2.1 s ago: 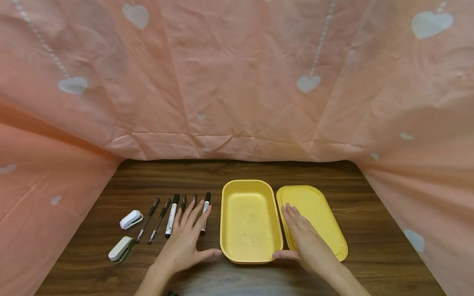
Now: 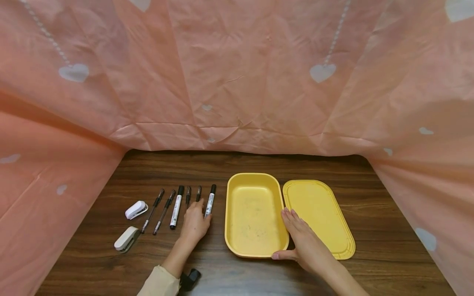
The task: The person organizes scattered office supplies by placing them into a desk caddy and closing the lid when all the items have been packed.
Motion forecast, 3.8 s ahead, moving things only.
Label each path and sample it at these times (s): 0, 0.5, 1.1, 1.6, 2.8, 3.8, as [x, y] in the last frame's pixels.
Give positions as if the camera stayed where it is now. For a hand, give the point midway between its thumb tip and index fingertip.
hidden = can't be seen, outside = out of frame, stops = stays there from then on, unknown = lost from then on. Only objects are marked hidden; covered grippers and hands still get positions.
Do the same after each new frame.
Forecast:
white marker with black cap: [210, 204] [208, 203] [212, 194] [223, 192] [265, 216] [272, 229]
left hand: [211, 207] [209, 210] [213, 201] [225, 199] [270, 222] [276, 240]

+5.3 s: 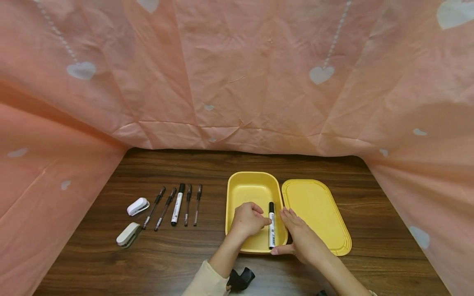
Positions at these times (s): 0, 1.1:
left hand: [272, 218] [240, 179]

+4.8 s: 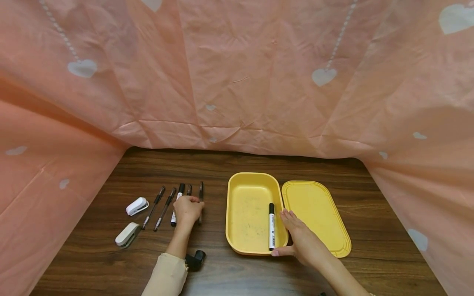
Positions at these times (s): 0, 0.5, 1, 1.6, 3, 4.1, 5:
clear gel pen with black cap: [201, 202] [206, 190] [217, 183] [242, 191] [259, 219] [265, 226] [267, 226]
left hand: [206, 202] [210, 190] [221, 184] [246, 191] [263, 219] [268, 230] [268, 229]

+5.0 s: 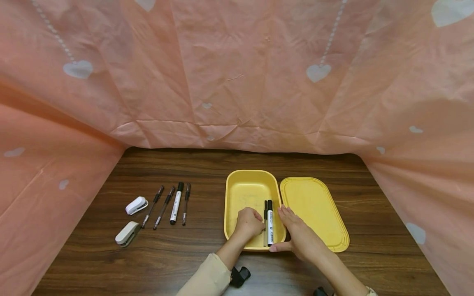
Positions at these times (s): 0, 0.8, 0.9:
left hand: [267, 226] [264, 202] [262, 197]

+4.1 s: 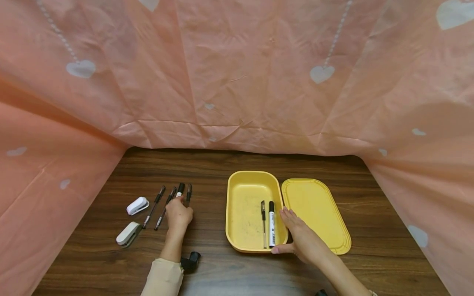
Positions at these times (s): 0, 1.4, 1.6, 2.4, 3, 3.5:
clear gel pen with black cap: [187, 204] [190, 203] [191, 201] [196, 188] [206, 180] hidden
left hand: [190, 203] [196, 204] [196, 202] [200, 190] [209, 183] unknown

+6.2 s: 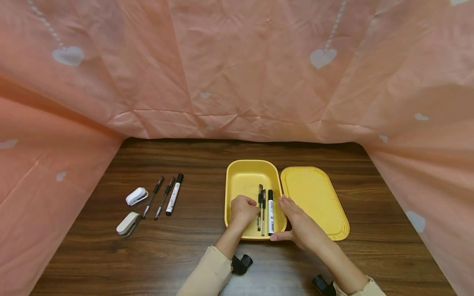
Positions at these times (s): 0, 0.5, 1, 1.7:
left hand: [263, 208] [263, 202] [262, 189] unknown

